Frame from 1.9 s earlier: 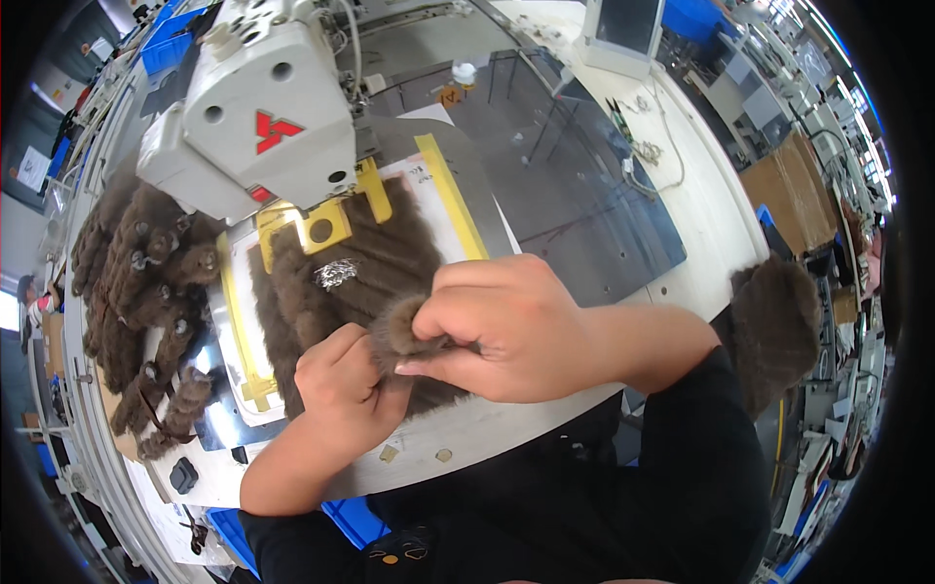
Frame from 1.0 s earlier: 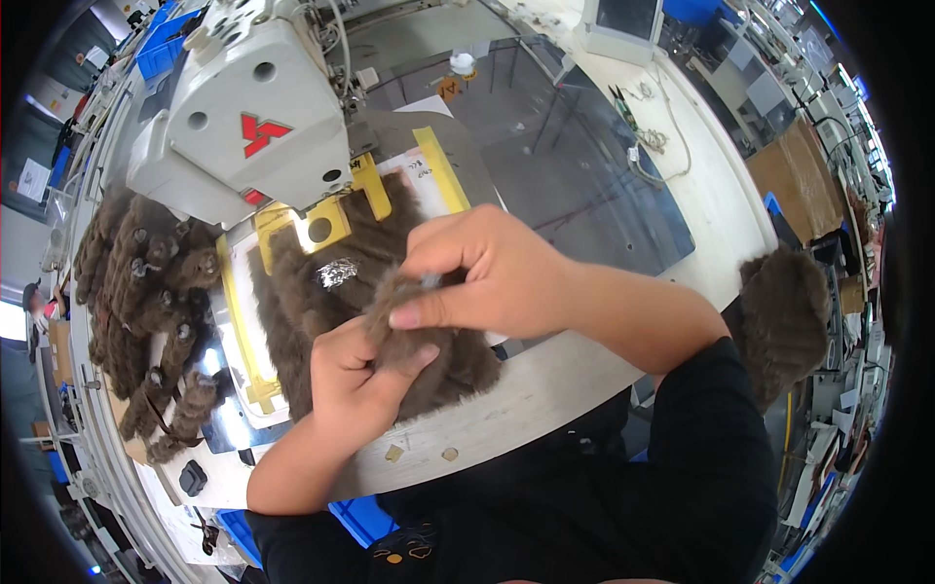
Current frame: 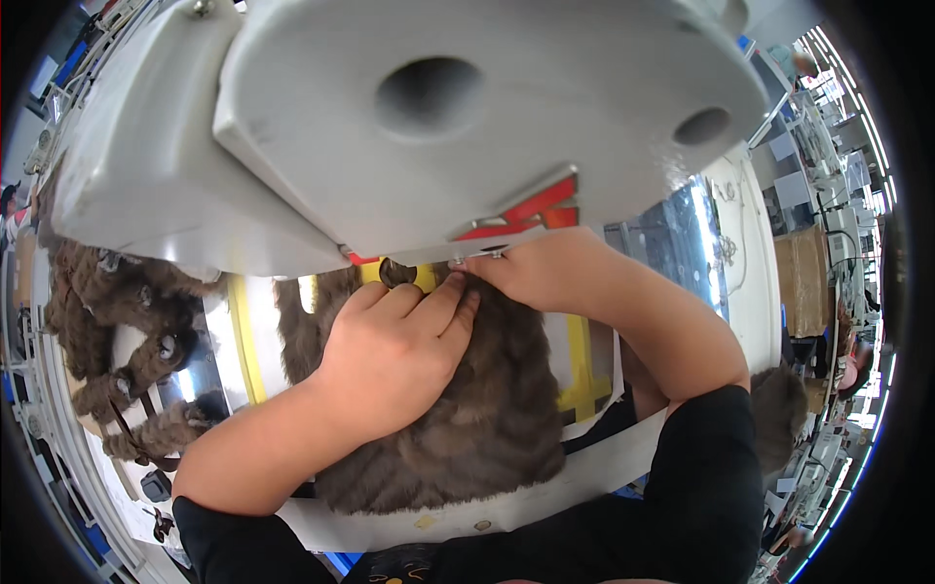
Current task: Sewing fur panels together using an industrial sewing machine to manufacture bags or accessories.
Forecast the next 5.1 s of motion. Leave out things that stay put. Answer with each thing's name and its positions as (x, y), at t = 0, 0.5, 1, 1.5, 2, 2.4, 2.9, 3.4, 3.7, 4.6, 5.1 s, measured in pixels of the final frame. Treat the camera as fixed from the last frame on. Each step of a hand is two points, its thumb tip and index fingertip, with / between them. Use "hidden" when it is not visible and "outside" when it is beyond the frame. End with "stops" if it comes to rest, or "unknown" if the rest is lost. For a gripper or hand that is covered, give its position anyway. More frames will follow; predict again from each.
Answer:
brown fur panel with silver logo: (446, 406) (451, 411) (453, 404) (459, 410) (458, 411) (452, 411) (439, 422) (444, 414) (446, 414) (476, 409) (490, 401)
brown fur handle strip: (467, 365) (468, 371) (466, 374) (465, 379) (467, 384) (466, 388) (461, 394) (463, 387) stops
left hand: (440, 334)/(464, 293) (440, 308)/(450, 288) (436, 304)/(442, 293) (435, 304)/(439, 299) (439, 311)/(447, 300) (443, 311)/(451, 293) (437, 311)/(449, 293) (438, 309)/(448, 285) (429, 307)/(437, 289) (429, 306)/(438, 294) (426, 305)/(449, 276)
right hand: (468, 260)/(454, 229) (477, 241)/(473, 218) (475, 236)/(485, 220) (474, 224)/(483, 215) (478, 229)/(482, 216) (475, 244)/(468, 213) (493, 228)/(483, 204) (522, 279)/(485, 269) (505, 285)/(497, 279) (497, 286)/(499, 286) (504, 283)/(506, 281)

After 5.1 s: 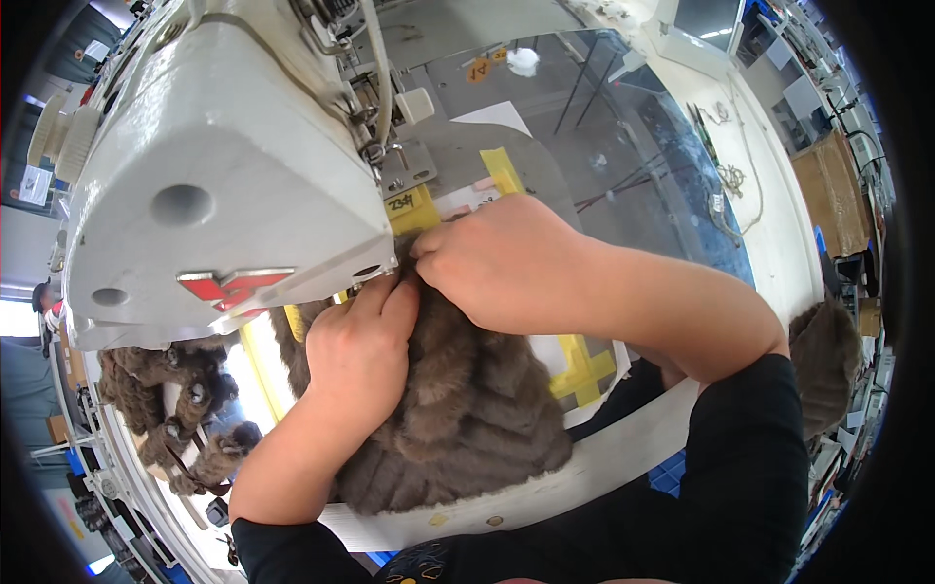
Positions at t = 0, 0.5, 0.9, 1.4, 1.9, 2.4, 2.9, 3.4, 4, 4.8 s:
brown fur panel with silver logo: (460, 401) (446, 406) (470, 410) (485, 407) (485, 395) (481, 396) (433, 394) (432, 389) (437, 385) (445, 388)
brown fur handle strip: (435, 387) (438, 384) (344, 337) (353, 326) (349, 304) (339, 298) (417, 342) (399, 359) (408, 387) (420, 385)
left hand: (392, 317)/(406, 286) (402, 323)/(412, 286) (420, 358)/(427, 298) (427, 346)/(423, 292) (420, 331)/(417, 276) (406, 339)/(398, 285) (378, 321)/(384, 291) (359, 320)/(374, 280) (370, 349)/(385, 307) (372, 364)/(397, 312)
right hand: (461, 281)/(467, 277) (461, 255)/(432, 256) (470, 239)/(452, 245) (476, 222)/(461, 219) (474, 198)/(460, 189) (475, 196)/(459, 185) (489, 266)/(427, 259) (461, 293)/(421, 289) (465, 311)/(445, 316) (469, 326)/(478, 329)

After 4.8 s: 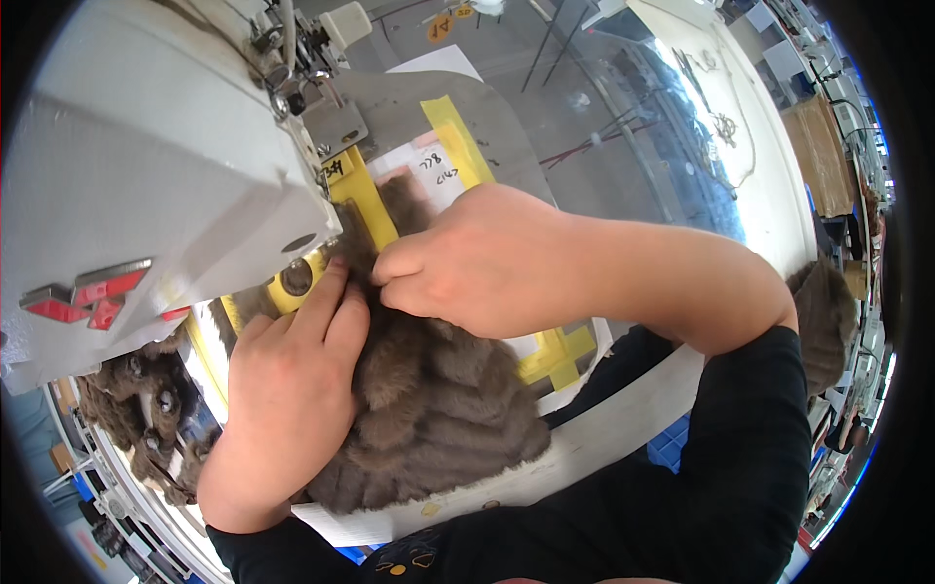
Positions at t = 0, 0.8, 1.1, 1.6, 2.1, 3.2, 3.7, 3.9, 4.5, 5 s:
brown fur panel with silver logo: (416, 372) (414, 355) (442, 343) (448, 323) (439, 346) (458, 362) (475, 415) (462, 407) (479, 447) (457, 411)
brown fur handle strip: (387, 372) (435, 365) (452, 399) (446, 375) (456, 436) (476, 428) (392, 344) (378, 324) (388, 379) (383, 379)
left hand: (332, 353)/(353, 290) (394, 404)/(374, 392) (436, 427)/(430, 372) (395, 395)/(382, 376) (392, 391)/(372, 439) (401, 390)/(385, 417) (367, 398)/(301, 334) (368, 375)/(315, 328) (384, 384)/(326, 348) (393, 375)/(362, 362)
right hand: (436, 300)/(448, 301) (452, 293)/(452, 284) (506, 391)/(516, 360) (520, 369)/(535, 326) (532, 440)/(539, 378) (466, 234)/(445, 229) (484, 388)/(444, 318) (428, 368)/(458, 294) (449, 443)/(367, 316) (408, 406)/(484, 356)

